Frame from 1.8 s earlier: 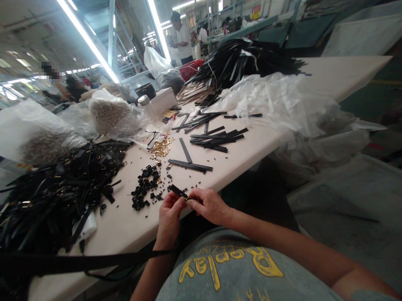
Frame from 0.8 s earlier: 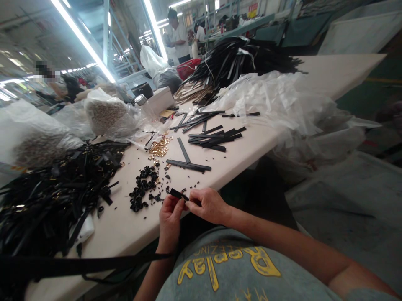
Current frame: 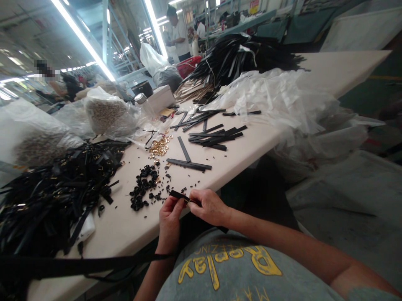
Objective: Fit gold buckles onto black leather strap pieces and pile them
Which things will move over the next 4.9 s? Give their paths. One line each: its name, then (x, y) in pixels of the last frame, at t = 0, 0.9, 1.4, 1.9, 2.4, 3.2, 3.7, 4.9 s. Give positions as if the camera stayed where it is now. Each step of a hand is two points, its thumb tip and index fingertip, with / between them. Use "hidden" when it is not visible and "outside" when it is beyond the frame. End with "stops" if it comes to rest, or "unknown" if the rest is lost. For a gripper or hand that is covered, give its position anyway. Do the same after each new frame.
black leather strap piece: (180, 196) (180, 197) (182, 203) (180, 200) (181, 203) (181, 205) (177, 207) (177, 206)
left hand: (183, 200)/(183, 196) (180, 199)/(180, 200) (183, 207)/(181, 205) (187, 211)/(184, 207) (183, 207)/(182, 206) (182, 209)/(182, 205) (180, 211)/(182, 207) (182, 207)/(181, 208)
right hand: (191, 204)/(194, 207) (189, 206)/(192, 211) (188, 209)/(190, 213) (188, 205)/(190, 213) (190, 208)/(183, 206) (184, 205)/(190, 217) (186, 208)/(186, 216) (185, 215)/(191, 222)

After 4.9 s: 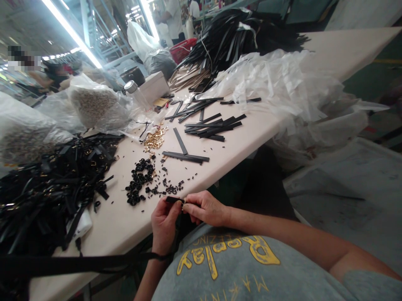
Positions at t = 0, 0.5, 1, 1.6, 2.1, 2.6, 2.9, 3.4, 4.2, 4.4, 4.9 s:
black leather strap piece: (174, 200) (178, 205) (182, 207) (176, 202) (181, 196) (180, 182) (178, 175) (175, 168) stops
gold buckle: (183, 202) (185, 200) (183, 205) (178, 202) (178, 198) (177, 191) (178, 189) (181, 189) (182, 187) stops
small black keeper loop: hidden hidden hidden hidden hidden hidden hidden hidden hidden (149, 178) (162, 176)
left hand: (179, 201)/(178, 202) (180, 202)/(181, 195) (181, 206)/(181, 201) (173, 203)/(172, 197) (178, 202)/(177, 202) (178, 195)/(177, 194) (181, 194)/(181, 193) (185, 193)/(187, 195) (153, 182)/(153, 181) (152, 179)/(153, 178) (163, 181)/(162, 174)
right hand: (182, 209)/(188, 215) (184, 204)/(188, 213) (183, 208)/(183, 214) (186, 200)/(195, 207) (180, 192)/(188, 188) (177, 203)/(181, 197) (177, 191)/(180, 197) (178, 188)/(180, 195) (182, 183)/(183, 190) stops

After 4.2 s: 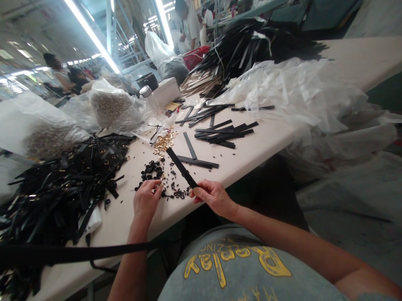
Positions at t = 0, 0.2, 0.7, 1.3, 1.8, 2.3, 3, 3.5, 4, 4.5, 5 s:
black leather strap piece: (183, 170) (185, 170) (185, 171) (181, 177) (181, 179) (180, 183) (182, 190) stops
small black keeper loop: hidden (158, 181) (172, 180) (182, 192) (184, 191) (188, 192) (191, 196) (191, 198) (191, 198) hidden hidden
left hand: (162, 186)/(162, 184) (161, 182)/(162, 181) (172, 185)/(171, 178) (183, 193)/(182, 188) (182, 190)/(183, 188) (185, 196)/(186, 191) (188, 200)/(189, 196) stops
right hand: (193, 189)/(192, 196) (193, 189)/(193, 195) (192, 190)/(194, 196) (191, 195)/(192, 202) (192, 197)/(193, 203) (196, 198)/(200, 204) (194, 200)/(204, 207) (192, 203)/(201, 209) (192, 203)/(198, 210) stops

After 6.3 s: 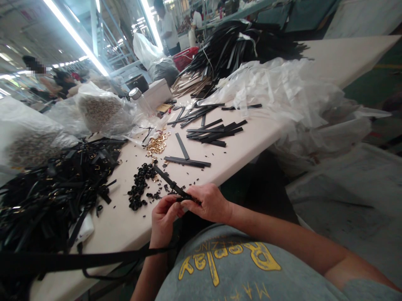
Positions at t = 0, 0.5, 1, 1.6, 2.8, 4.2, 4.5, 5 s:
black leather strap piece: (174, 186) (168, 195) (168, 195) (170, 194) (168, 192) stops
left hand: (178, 203)/(178, 199) (164, 195)/(168, 192) (176, 197)/(176, 193) (181, 196)/(181, 191) (178, 195)/(182, 191) (175, 191)/(183, 190) stops
right hand: (183, 202)/(193, 203) (186, 201)/(195, 206) (188, 199)/(195, 204) (188, 196)/(196, 203) (188, 199)/(196, 206) (184, 194)/(189, 204) (183, 196)/(191, 205) (182, 198)/(189, 204)

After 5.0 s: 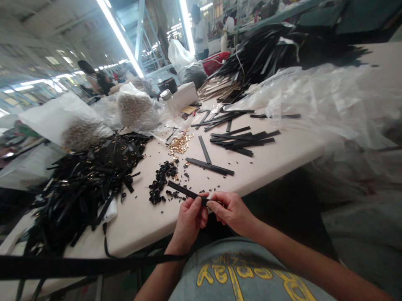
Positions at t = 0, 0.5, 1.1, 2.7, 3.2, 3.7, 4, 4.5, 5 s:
black leather strap piece: (188, 192) (182, 192) (169, 190) hidden hidden hidden hidden hidden hidden
black leather strap piece: (206, 167) (206, 167) (206, 167) (206, 167) (203, 166) (197, 167) (193, 199) (198, 201) (208, 206)
left hand: (198, 197)/(207, 196) (196, 197)/(204, 195) (173, 190)/(176, 188) (72, 193)/(72, 187) (119, 197)/(118, 190) (170, 195)/(170, 188) (171, 195)/(172, 186) (175, 207)/(174, 194) (192, 210)/(193, 199)
right hand: (204, 203)/(210, 211) (201, 201)/(201, 207) (202, 198)/(204, 209) (207, 188)/(209, 189) (214, 170)/(214, 165) (216, 167)/(215, 169) (210, 194)/(214, 199) (221, 190)/(216, 186) (203, 203)/(203, 209)

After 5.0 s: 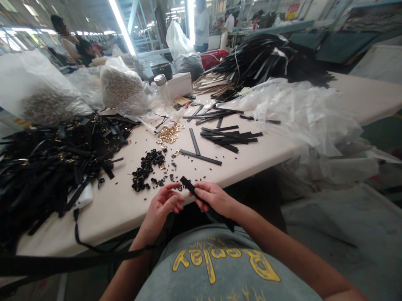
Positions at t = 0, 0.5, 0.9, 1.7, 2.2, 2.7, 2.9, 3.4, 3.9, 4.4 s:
black leather strap piece: (196, 192) (191, 199) (192, 199) (191, 199) (192, 198) (191, 198) (190, 197) (191, 194) (189, 196) (188, 186)
left hand: (180, 195)/(180, 186) (179, 197)/(176, 197) (181, 197)/(178, 194) (187, 200)/(188, 195) (182, 193)/(183, 195) (180, 196)/(181, 196) (184, 203)/(185, 188) (155, 180)/(156, 187) (181, 195)/(185, 192) (176, 186)/(180, 193)
right hand: (191, 190)/(191, 196) (190, 203)/(187, 198) (191, 203)/(191, 202) (192, 203)/(194, 204) (192, 200)/(194, 203) (190, 201)/(194, 204) (190, 200)/(192, 201) (190, 196)/(197, 201) (190, 201)/(192, 202) (191, 190)/(191, 192)

